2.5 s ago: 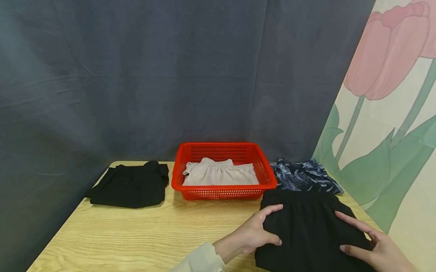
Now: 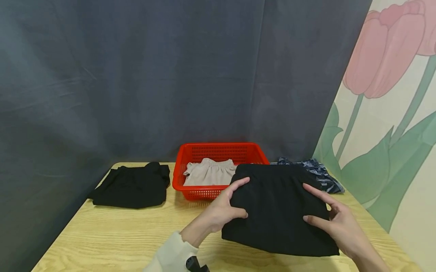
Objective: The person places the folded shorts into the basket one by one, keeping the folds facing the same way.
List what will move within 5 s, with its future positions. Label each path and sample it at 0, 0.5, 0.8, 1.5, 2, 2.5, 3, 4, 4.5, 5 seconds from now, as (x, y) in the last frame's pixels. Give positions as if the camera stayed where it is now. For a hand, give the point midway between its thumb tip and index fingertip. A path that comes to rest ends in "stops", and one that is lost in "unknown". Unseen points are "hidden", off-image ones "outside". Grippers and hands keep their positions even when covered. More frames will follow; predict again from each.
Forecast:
folded black shorts: (278, 209) (267, 204) (262, 202) (252, 196) (245, 191) (239, 186) (235, 180) (228, 169) (225, 165) (223, 161)
left hand: (255, 197) (244, 193) (239, 192) (229, 188) (223, 183) (220, 179) (215, 174) (210, 164) (207, 160) (206, 156)
right hand: (307, 201) (297, 196) (292, 194) (280, 188) (274, 183) (268, 178) (263, 172) (254, 161) (250, 157) (250, 154)

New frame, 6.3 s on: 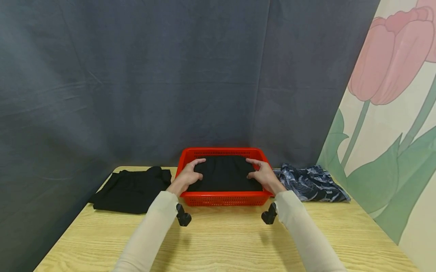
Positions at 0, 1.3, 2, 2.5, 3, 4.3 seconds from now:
left hand: (209, 169) (208, 177) (212, 178) (210, 175) (205, 165) (165, 169)
right hand: (252, 168) (250, 176) (251, 176) (250, 170) (245, 161) (207, 161)

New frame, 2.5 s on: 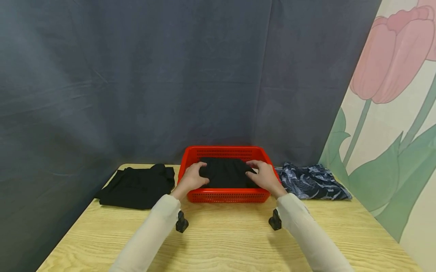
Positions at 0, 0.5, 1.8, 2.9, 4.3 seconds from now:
left hand: (213, 172) (208, 163) (169, 166) (159, 187) (157, 199)
right hand: (251, 168) (247, 159) (210, 158) (184, 174) (183, 181)

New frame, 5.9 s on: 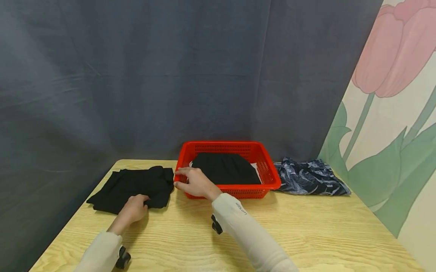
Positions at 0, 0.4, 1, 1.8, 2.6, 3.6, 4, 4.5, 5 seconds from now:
folded black shorts with uneven edges: hidden hidden (134, 201) (136, 210) (139, 222) (144, 229) stops
right hand: (179, 178) (179, 178) (179, 178) (179, 179) (179, 179) (180, 178) (179, 178) (184, 172) (192, 179)

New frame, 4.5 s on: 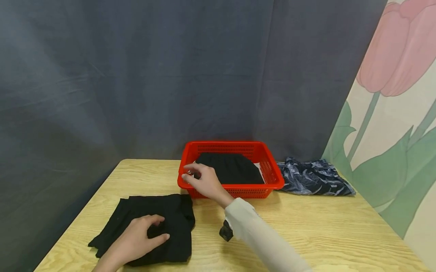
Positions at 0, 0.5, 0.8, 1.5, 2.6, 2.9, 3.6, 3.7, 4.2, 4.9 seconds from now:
left hand: (173, 228) (157, 200) (143, 194) (123, 201) (125, 211) stops
right hand: (187, 172) (195, 178) (201, 186) (202, 202) (191, 210) (187, 211) (184, 214) (183, 215) stops

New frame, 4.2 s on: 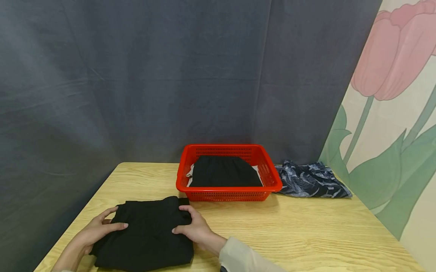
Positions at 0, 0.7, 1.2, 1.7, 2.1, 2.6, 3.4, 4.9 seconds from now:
folded black shorts with uneven edges: (146, 233) (145, 234) (143, 236) (142, 233) (143, 229) (137, 229) (144, 223) (188, 201)
left hand: (126, 216) (124, 215) (121, 214) (123, 214) (122, 211) (113, 208) (120, 203) (163, 183)
right hand: (180, 220) (179, 219) (176, 218) (174, 214) (175, 209) (172, 208) (178, 201) (220, 181)

